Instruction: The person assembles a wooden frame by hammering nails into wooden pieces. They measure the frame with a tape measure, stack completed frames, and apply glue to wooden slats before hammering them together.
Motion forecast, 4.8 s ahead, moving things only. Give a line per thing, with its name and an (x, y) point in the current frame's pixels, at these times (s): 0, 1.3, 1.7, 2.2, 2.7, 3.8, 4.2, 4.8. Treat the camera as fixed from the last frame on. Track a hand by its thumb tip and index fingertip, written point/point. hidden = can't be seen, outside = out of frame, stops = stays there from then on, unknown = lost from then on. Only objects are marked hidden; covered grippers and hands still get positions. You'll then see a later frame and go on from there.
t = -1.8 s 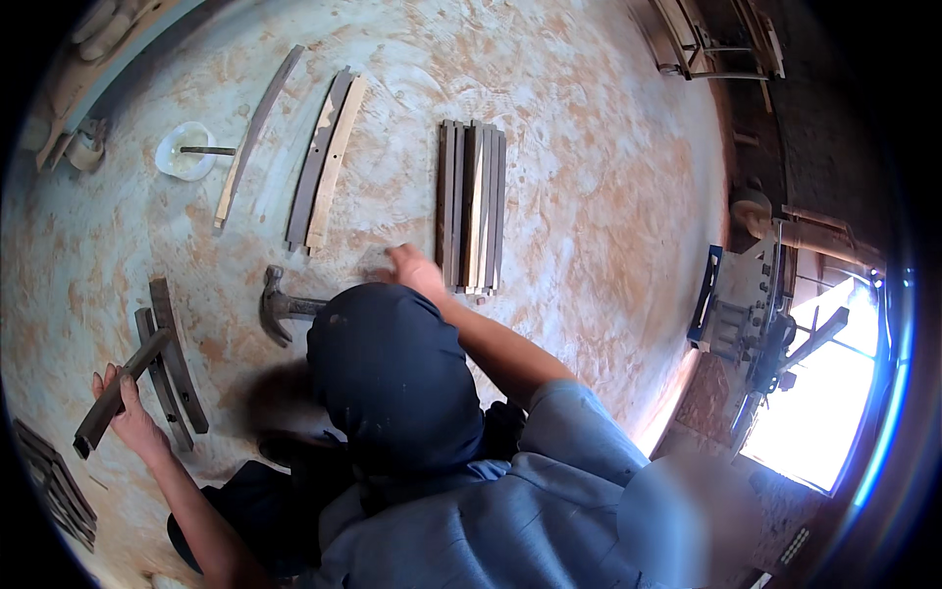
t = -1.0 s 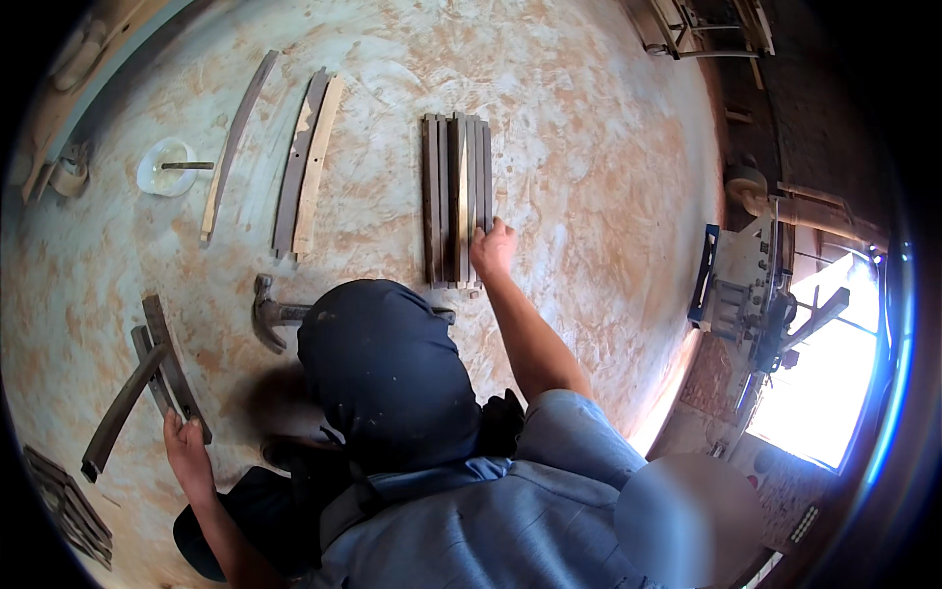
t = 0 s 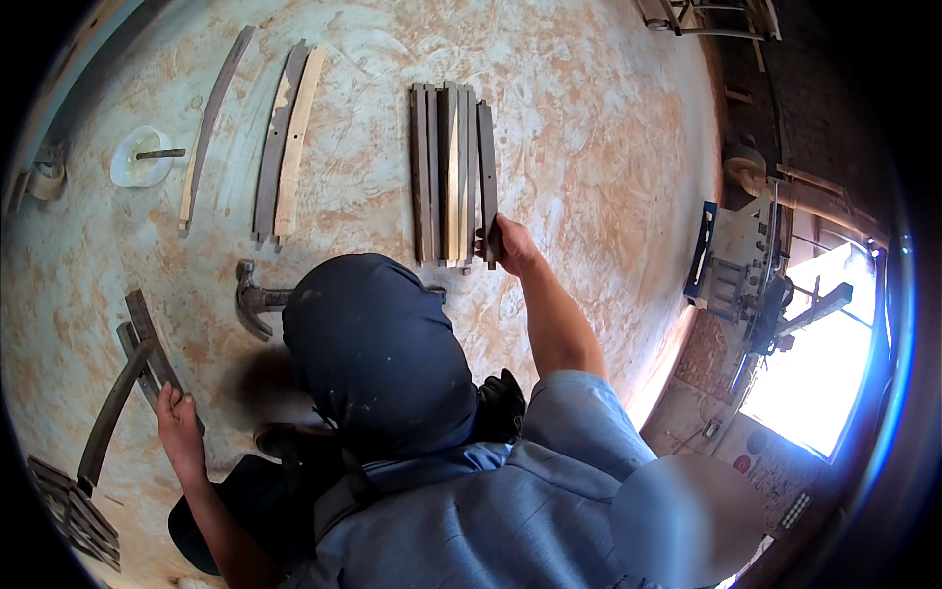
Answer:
curved dark wooden slat with pale tip: (489, 184) hidden (65, 501) (63, 491) (58, 483) (48, 463) stops
thin dark glue brush: (159, 153) (159, 153) (151, 145) (133, 137) (157, 130) (24, 409) (41, 401) (28, 357)
right hand: (499, 213)/(482, 224) (211, 179)/(237, 172) (173, 120)/(183, 114) (139, 107)/(149, 107) (186, 75)/(187, 98) (41, 391)/(34, 373) (60, 391)/(53, 373) (50, 349)/(46, 333)

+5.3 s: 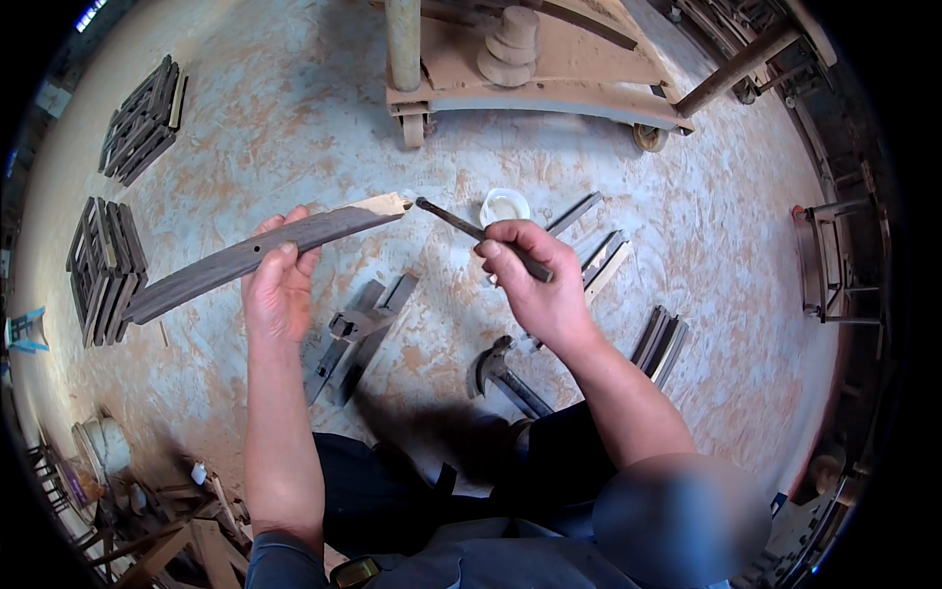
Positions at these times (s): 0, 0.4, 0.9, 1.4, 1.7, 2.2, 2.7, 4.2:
curved dark wooden slat with pale tip: (268, 247) (266, 257) (267, 260) (254, 282) (250, 293) (248, 252) (286, 244) (325, 261)
thin dark glue brush: (481, 236) (486, 231) (494, 233) (500, 225) (510, 224) (488, 227) (533, 200) (500, 218)
left hand: (286, 246)/(279, 218) (293, 267)/(280, 223) (288, 281)/(269, 238) (294, 290)/(266, 272) (297, 301)/(270, 283) (263, 263)/(247, 224) (273, 280)/(273, 258) (316, 286)/(310, 257)
right hand: (488, 249)/(489, 241) (503, 226)/(493, 234) (516, 223)/(502, 238) (534, 208)/(518, 221) (538, 207)/(522, 220) (523, 219)/(506, 225) (576, 206)/(558, 203) (515, 225)/(506, 214)

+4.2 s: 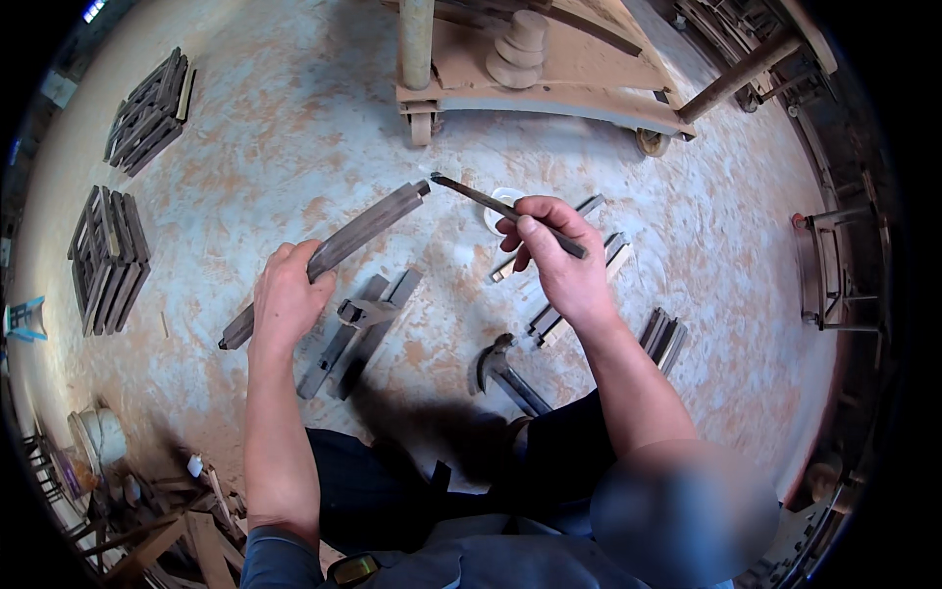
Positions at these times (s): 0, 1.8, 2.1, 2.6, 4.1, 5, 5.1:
curved dark wooden slat with pale tip: (333, 252) (330, 249) (327, 245) (327, 248) (206, 324) (291, 398) (292, 397)
thin dark glue brush: (508, 212) (504, 209) (501, 211) (503, 209) (524, 229) stops
claw hammer with black handle: (514, 384) (514, 384) (514, 384) (514, 384) (514, 384) (510, 362) (515, 357)
left hand: (323, 275)/(318, 247) (324, 272)/(324, 236) (316, 266)/(325, 227) (319, 264)/(325, 224) (227, 320)/(211, 305) (306, 391)/(290, 381) (305, 392)/(289, 382)
right hand: (522, 219)/(513, 208) (513, 211)/(505, 206) (509, 216)/(503, 210) (515, 205)/(506, 207) (547, 379)/(542, 382) (522, 407)/(517, 408) (524, 403)/(520, 404)

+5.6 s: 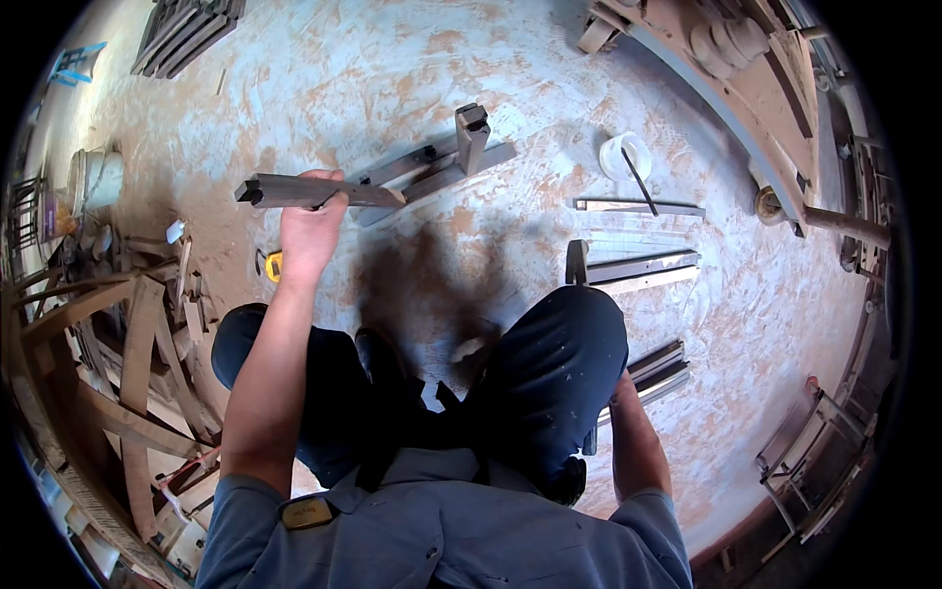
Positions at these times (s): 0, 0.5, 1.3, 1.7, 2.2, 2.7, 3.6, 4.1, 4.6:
curved dark wooden slat with pale tip: (321, 193) (338, 188) hidden hidden hidden hidden (389, 222) (411, 271) (245, 144)
partial wooden frame (rail with one slat): (450, 175) (450, 175) (450, 175) (450, 175) (450, 175) (450, 175) (452, 177) (445, 171) outside
claw hammer with black handle: (578, 277) (655, 306) (318, 246) (322, 242) (309, 258) (288, 242) (367, 380) (478, 424) (834, 320)
left hand: (342, 194)/(333, 174) (365, 194)/(359, 178) (377, 194)/(379, 183) (385, 209)/(380, 189) (383, 204)/(377, 180) (387, 208)/(380, 186) (375, 209)/(389, 216) (423, 241)/(420, 250) (291, 147)/(281, 146)
right hand: (595, 345)/(589, 339) (641, 312)/(643, 309) (437, 295)/(468, 249) (436, 297)/(479, 258) (426, 299)/(473, 261) (429, 292)/(479, 255) (468, 385)/(507, 358) (543, 448)/(576, 423) (814, 296)/(744, 275)

